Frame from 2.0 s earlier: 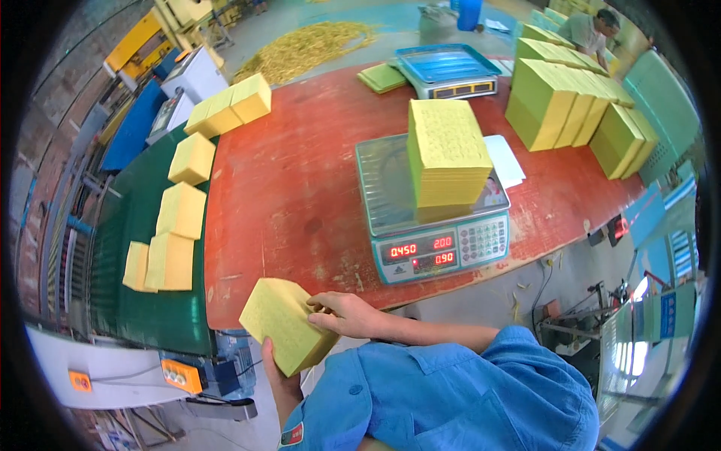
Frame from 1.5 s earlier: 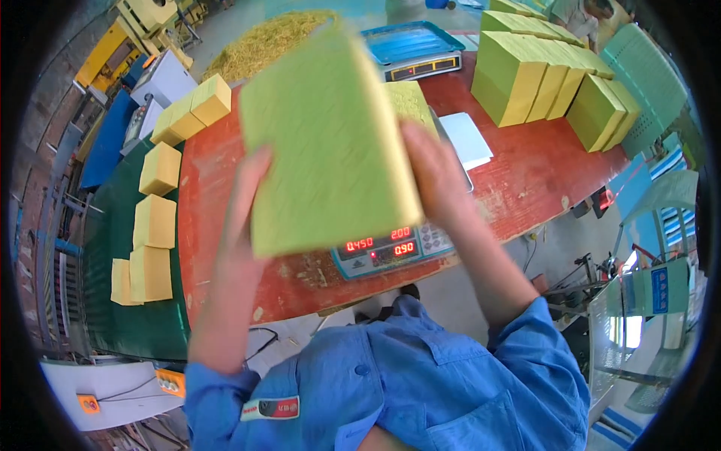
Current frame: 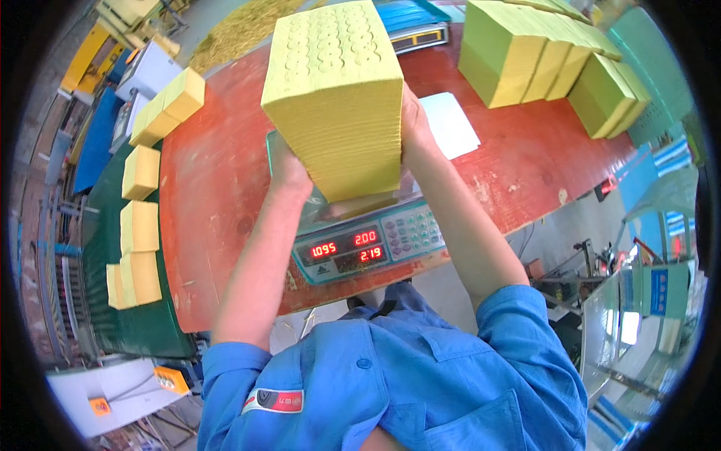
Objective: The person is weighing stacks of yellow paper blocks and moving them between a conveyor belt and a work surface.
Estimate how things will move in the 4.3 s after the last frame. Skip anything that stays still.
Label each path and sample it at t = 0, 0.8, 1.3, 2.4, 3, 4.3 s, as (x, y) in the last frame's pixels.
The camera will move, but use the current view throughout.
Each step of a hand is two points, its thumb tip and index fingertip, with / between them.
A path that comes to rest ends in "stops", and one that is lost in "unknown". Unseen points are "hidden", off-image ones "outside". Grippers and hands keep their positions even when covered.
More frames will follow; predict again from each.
yellow paper block: (336, 90) (361, 115) (361, 115) (308, 94) (383, 114) (596, 96)
yellow paper block: (354, 167) (371, 148) (371, 148) (340, 168) (389, 202) (584, 139)
left hand: (296, 113)/(313, 105) (260, 323)/(271, 311) (261, 339)/(270, 327) (252, 52)/(280, 57) (335, 76)/(362, 95) (602, 97)/(580, 99)
right hand: (395, 71)/(376, 70) (462, 260)/(444, 256) (420, 311)/(403, 311) (363, 79)/(354, 79) (466, 186)/(466, 173) (592, 159)/(590, 153)

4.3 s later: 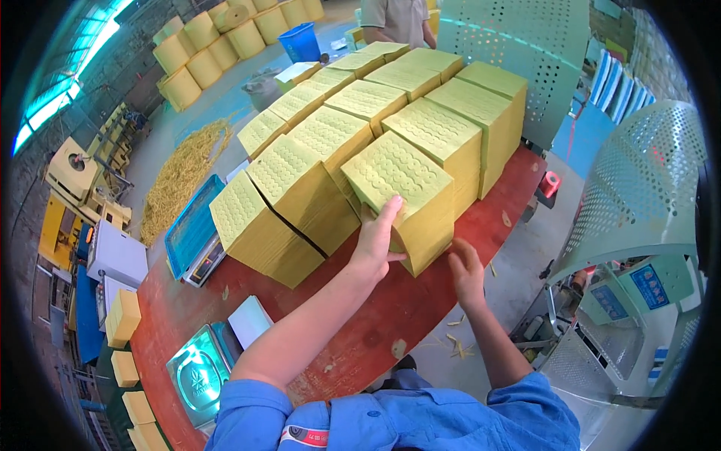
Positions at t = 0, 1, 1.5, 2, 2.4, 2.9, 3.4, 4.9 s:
yellow paper block: (424, 242) (411, 226) stops
yellow paper block: (126, 307) (126, 307) (126, 307) (126, 307) (134, 308) (165, 398) (196, 450) (183, 377)
left hand: (395, 197)/(388, 203) (180, 422)/(189, 414) (152, 424)/(159, 423) (122, 316)/(117, 312) (129, 296)/(125, 291) (172, 407)/(158, 387) outside/(176, 443) (171, 390)/(179, 381)
right hand: (452, 253)/(452, 241) (248, 415)/(242, 416) (217, 450)/(206, 444) (226, 446)/(219, 439) outside/(228, 444) (216, 442)/(206, 435) outside (176, 380)/(168, 364)

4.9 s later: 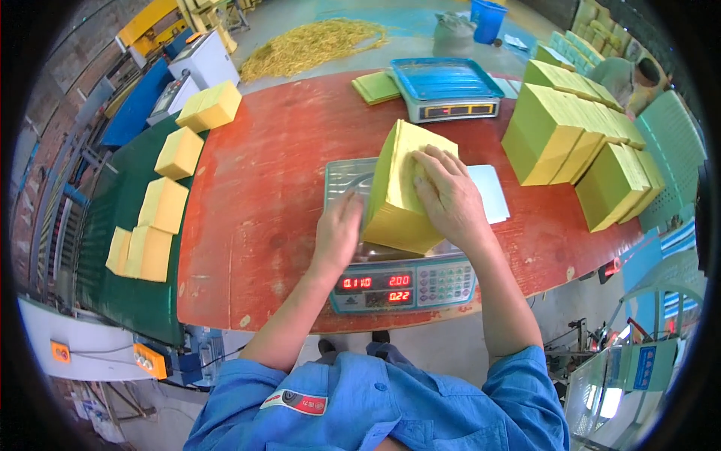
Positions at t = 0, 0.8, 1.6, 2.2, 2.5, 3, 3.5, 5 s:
yellow paper block: (221, 104) (221, 104) (227, 108) (234, 217) (223, 257) (235, 306) (239, 314) (396, 138)
left hand: (353, 193)/(360, 190) (256, 184)/(245, 160) (239, 86)/(229, 80) (239, 260)/(251, 233) (208, 308)/(201, 284) (219, 323)/(226, 313) (222, 334)/(235, 322) (369, 104)/(382, 122)
right hand: (423, 180)/(423, 156) (261, 261)/(247, 238) (259, 296)/(263, 281) (293, 269)/(291, 254) (238, 244)/(241, 227) (244, 303)/(245, 277) (249, 320)/(257, 298) (445, 151)/(431, 157)

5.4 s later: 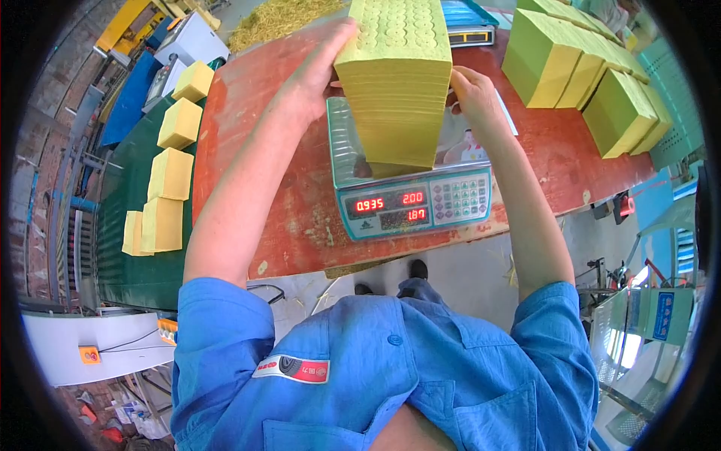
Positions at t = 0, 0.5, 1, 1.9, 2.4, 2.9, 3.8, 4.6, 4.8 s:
yellow paper block: (400, 141) (405, 127) (404, 108) stops
yellow paper block: (395, 56) (395, 49) (385, 37) stops
left hand: (346, 21)/(370, 42) (355, 70)/(376, 68) (333, 126)/(349, 116) (335, 310)/(348, 306) (344, 294)/(356, 290) (335, 224)/(345, 217) (201, 235)/(210, 230) (198, 215)/(206, 211) (196, 237)/(204, 233)
right hand: (446, 72)/(436, 75) (435, 53)/(417, 56) (482, 114)/(461, 108) (443, 297)/(431, 295) (434, 280)/(423, 279) (499, 202)/(486, 203) (293, 266)/(283, 255) (309, 244)/(303, 242) (309, 242)/(302, 240)

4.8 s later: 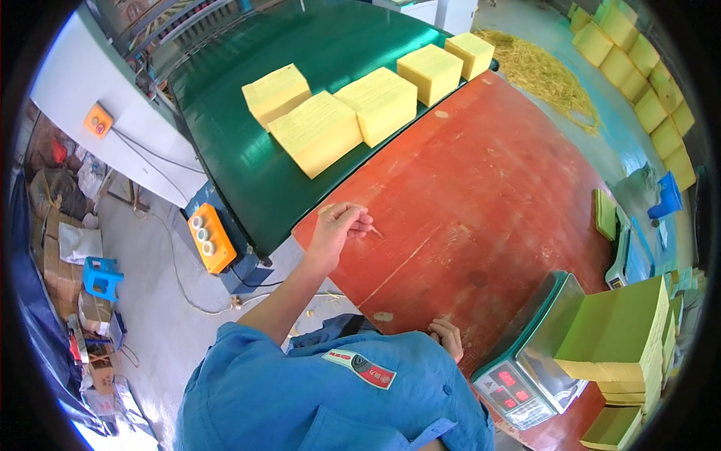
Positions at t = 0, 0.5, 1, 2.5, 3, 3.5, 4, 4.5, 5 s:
yellow paper block: (584, 337) (584, 337) (584, 337) (565, 323) (549, 364) (549, 391) (571, 419) (582, 422) (587, 432)
yellow paper block: (633, 329) (633, 329) (633, 329) (626, 303) (608, 346) (605, 371) (605, 403) (614, 408) (615, 424)
left hand: (357, 209)/(366, 214) (390, 258)/(393, 264) (443, 308)/(446, 316) (653, 281)/(640, 275) (630, 325)/(615, 320) (631, 376)/(617, 371) (618, 413)/(610, 408) (621, 422)/(614, 413) (618, 429)/(610, 421)
right hand: (434, 332)/(434, 327) (422, 328)/(425, 322) (430, 368)/(432, 363) (628, 314)/(625, 297) (599, 368)/(600, 352) (561, 407)/(560, 391) (581, 429)/(581, 419) (571, 446)/(576, 440) (563, 447)/(571, 441)

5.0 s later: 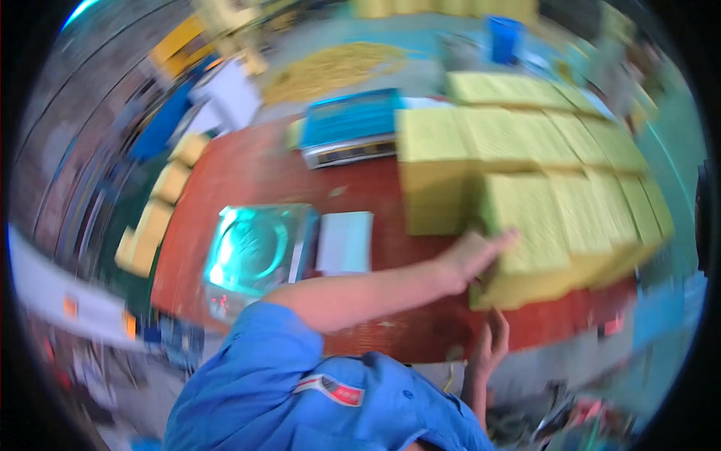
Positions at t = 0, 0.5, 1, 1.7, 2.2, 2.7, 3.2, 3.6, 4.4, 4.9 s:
yellow paper block: (143, 255) (143, 255) (143, 255) (142, 258) (158, 293) (166, 309) (206, 231) (214, 235) (215, 243) (215, 243)
left hand: (514, 234)/(509, 239) (246, 306)/(264, 302) (140, 313)/(147, 312) (142, 248)/(148, 249) (156, 288)/(164, 285) (159, 299)/(166, 291) (211, 227)/(233, 216) (192, 250)/(188, 228) (130, 248)/(126, 243) (132, 246)/(139, 248)
right hand: (486, 326)/(494, 311) (299, 318)/(289, 314) (184, 325)/(180, 325) (176, 307)/(173, 304) (184, 336)/(186, 332) (179, 318)/(178, 314) (200, 240)/(200, 219) (217, 236)/(219, 217) (171, 305)/(168, 300) (168, 307)/(169, 305)

